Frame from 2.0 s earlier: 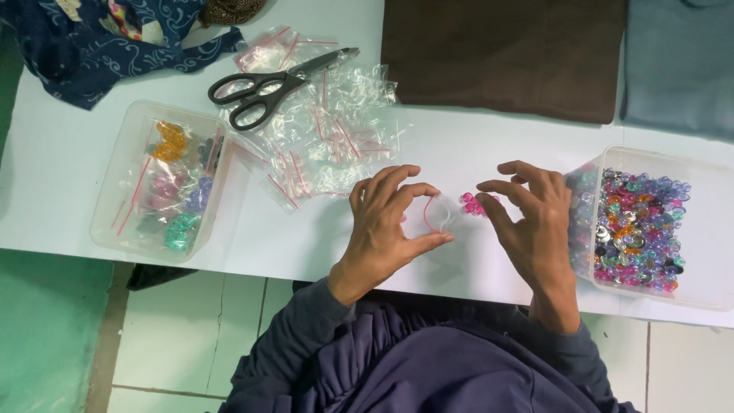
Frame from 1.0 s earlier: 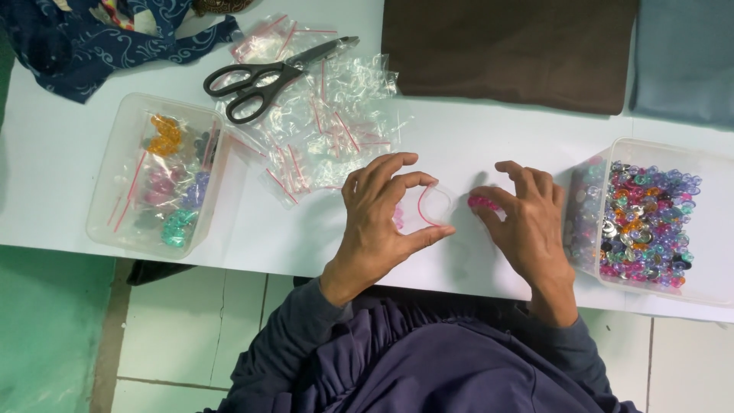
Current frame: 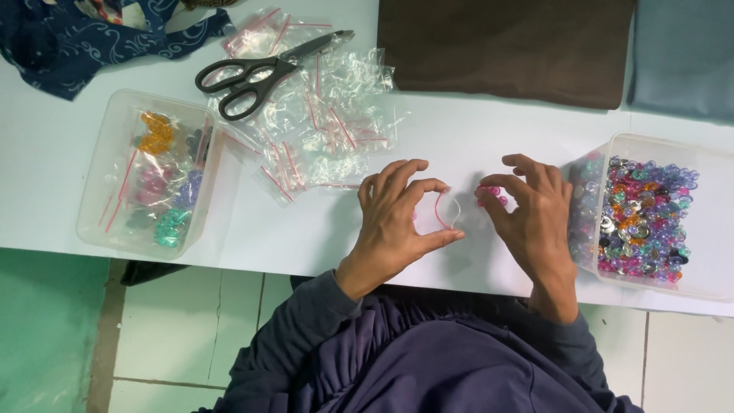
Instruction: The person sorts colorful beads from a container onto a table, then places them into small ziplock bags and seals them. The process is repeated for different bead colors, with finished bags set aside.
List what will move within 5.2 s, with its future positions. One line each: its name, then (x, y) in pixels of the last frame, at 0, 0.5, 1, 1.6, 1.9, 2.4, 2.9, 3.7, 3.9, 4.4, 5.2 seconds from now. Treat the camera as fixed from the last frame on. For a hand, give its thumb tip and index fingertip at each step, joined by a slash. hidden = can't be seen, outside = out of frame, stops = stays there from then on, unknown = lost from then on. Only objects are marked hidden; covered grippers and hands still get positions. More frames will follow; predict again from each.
small clear ziplock bag: (439, 211) (436, 206) (452, 215) (441, 213) (458, 214) (459, 212) (466, 210) (472, 211) (473, 202) (472, 213) (478, 189)
bunch of pink beads: (492, 195) (492, 199) (487, 191) (489, 188) (490, 199) (493, 202) (500, 202) (451, 215) (453, 197) (450, 217) (464, 214)
left hand: (462, 236)/(444, 190) (466, 231)/(446, 180) (472, 242)/(458, 196) (466, 238)/(449, 191) (480, 240)/(465, 195) (487, 236)/(468, 187) (492, 234)/(475, 187) (498, 234)/(480, 190) (502, 227)/(479, 178) (496, 236)/(480, 192) (482, 204)/(497, 156)
right hand: (481, 193)/(487, 187) (490, 204)/(491, 194) (483, 213)/(484, 203) (486, 191)/(489, 185) (481, 210)/(483, 196) (499, 187)/(503, 181) (514, 197)/(511, 185) (505, 207)/(508, 187) (507, 200)/(511, 182) (511, 205)/(508, 196) (470, 210)/(463, 197)

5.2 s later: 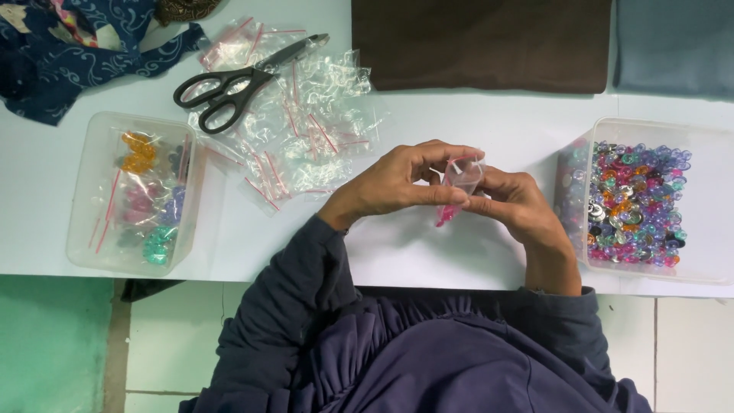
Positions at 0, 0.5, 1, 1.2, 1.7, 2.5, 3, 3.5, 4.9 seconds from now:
small clear ziplock bag: (459, 186) (453, 160) (475, 151) (479, 168) (462, 154) (478, 163) (477, 161) stops
bunch of pink beads: (447, 212) (454, 184) (451, 178) (451, 181) (454, 169) (453, 175) (461, 189) stops
left hand: (462, 202)/(476, 151) (451, 177)/(454, 169) (456, 189)/(453, 170) (457, 190)/(455, 179) (452, 179)/(450, 164) (457, 188)/(462, 159) (456, 172)/(457, 178) (455, 171)/(451, 178) (457, 178)/(452, 179)
right hand: (453, 207)/(446, 194) (470, 181)/(471, 168) (464, 180)/(468, 180) (454, 182)/(457, 174) (458, 187)/(464, 166) (466, 181)/(468, 171) (473, 169)/(475, 178) (464, 176)/(469, 176) (466, 171)/(465, 175)

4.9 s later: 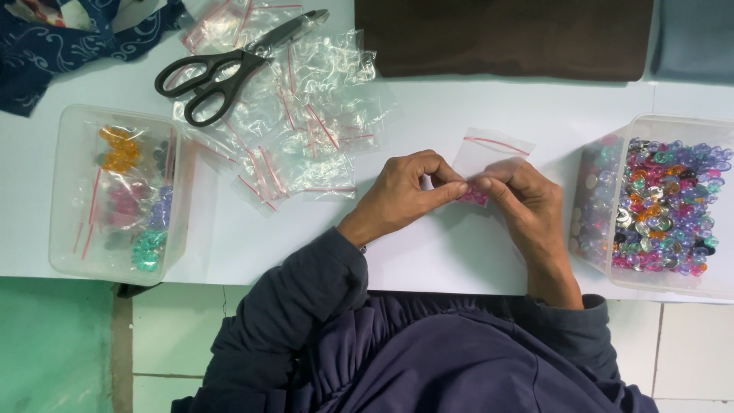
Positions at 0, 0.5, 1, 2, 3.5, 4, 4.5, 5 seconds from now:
small clear ziplock bag: (487, 163) (478, 163) (477, 165) (479, 171) (472, 165) (485, 174) (488, 179) (476, 185)
bunch of pink beads: (473, 195) (468, 190) (467, 193) (441, 191) (466, 193) (468, 202) stops
left hand: (466, 190)/(460, 188) (464, 188)/(453, 185) (471, 195)/(461, 191) (474, 207)/(464, 199) (470, 180)/(467, 178) (474, 191)/(472, 189) (478, 194)/(472, 196) (477, 196)/(466, 194)
right hand: (476, 178)/(474, 182) (473, 176)/(471, 187) (477, 183)/(477, 183) (462, 196)/(468, 184) (484, 182)/(483, 173) (473, 189)/(477, 184) (481, 185)/(485, 182) (487, 183)/(492, 176)

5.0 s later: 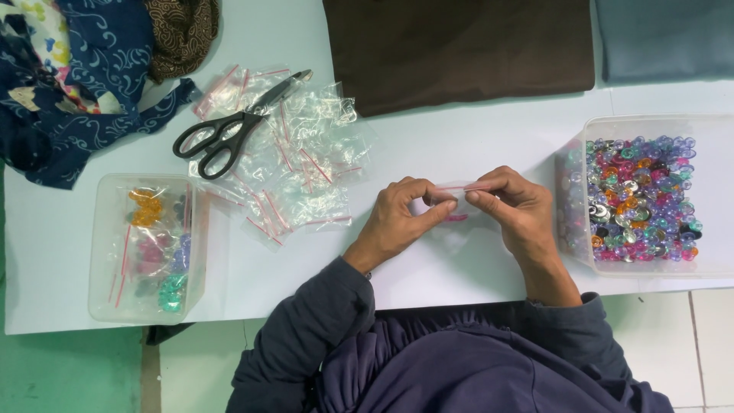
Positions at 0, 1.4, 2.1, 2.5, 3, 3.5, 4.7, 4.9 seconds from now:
small clear ziplock bag: (455, 197) (453, 198) (457, 205) (454, 203) (474, 205) (468, 198) (450, 198) (429, 194)
bunch of pink beads: (454, 216) (444, 212) (454, 215) (453, 212) hidden hidden (423, 227) (414, 223)
left hand: (455, 207)/(446, 207) (440, 189)/(438, 192) (452, 202)/(449, 199) (448, 199)/(446, 198) (452, 204)/(452, 199) (451, 201)/(448, 197) (439, 198)/(436, 193) (420, 191)/(418, 188)
right hand: (466, 195)/(471, 188) (479, 189)/(480, 186) (466, 197)/(466, 193) (466, 198)/(465, 193) (445, 214)/(449, 205) (437, 218)/(441, 210) (427, 219)/(429, 215) (404, 220)/(407, 215)

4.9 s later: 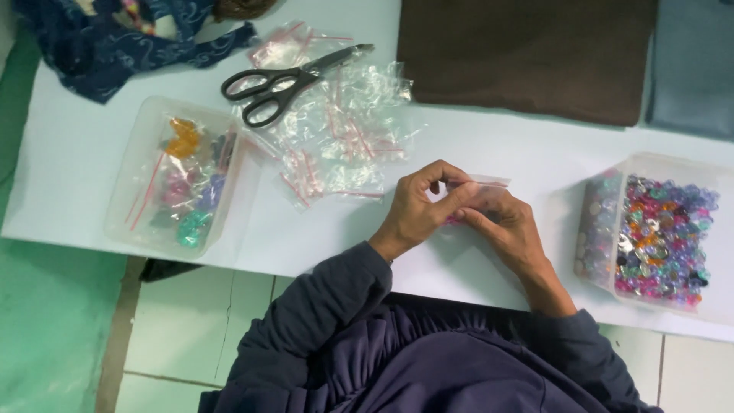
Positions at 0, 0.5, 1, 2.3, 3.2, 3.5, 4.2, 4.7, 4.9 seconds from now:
small clear ziplock bag: (477, 195) (363, 243) (255, 237) (234, 171) (199, 151) stops
bunch of pink beads: (453, 219) (367, 274) (274, 256) (242, 173) (215, 156) stops
left hand: (476, 188)/(471, 185) (319, 247)/(322, 244) (177, 269)/(183, 264) (183, 164)/(160, 155) (471, 224)/(470, 217) (630, 300)/(623, 285) (648, 271)/(667, 249) (655, 252)/(676, 238) (660, 252)/(683, 238)
right hand: (447, 214)/(449, 210) (368, 278)/(361, 275) (253, 268)/(240, 227) (225, 173)/(225, 164) (468, 237)/(465, 219) (598, 314)/(599, 291) (683, 279)/(687, 261) (681, 270)/(682, 260) (685, 266)/(692, 252)

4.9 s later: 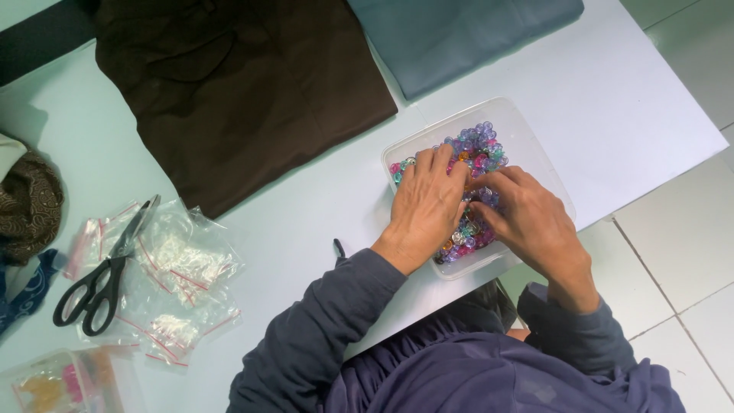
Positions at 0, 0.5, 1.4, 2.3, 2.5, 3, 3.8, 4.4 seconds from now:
silver round bead: hidden (416, 218) hidden (336, 225) stops
silver round bead: hidden hidden hidden hidden (430, 208) (326, 238) (318, 230) (318, 230)
left hand: (456, 203)/(458, 184) (409, 227)/(409, 220) (343, 238)/(342, 230) (461, 217)/(451, 213) (430, 219)/(421, 217) (323, 245)/(320, 244) (437, 242)/(445, 250) (443, 231)/(442, 230)
right hand: (473, 206)/(475, 187) (424, 225)/(429, 214) (382, 226)/(376, 218) (473, 221)/(467, 214) (443, 217)/(436, 210) (340, 235)/(330, 235) (468, 243)/(469, 231) (459, 236)/(466, 228)

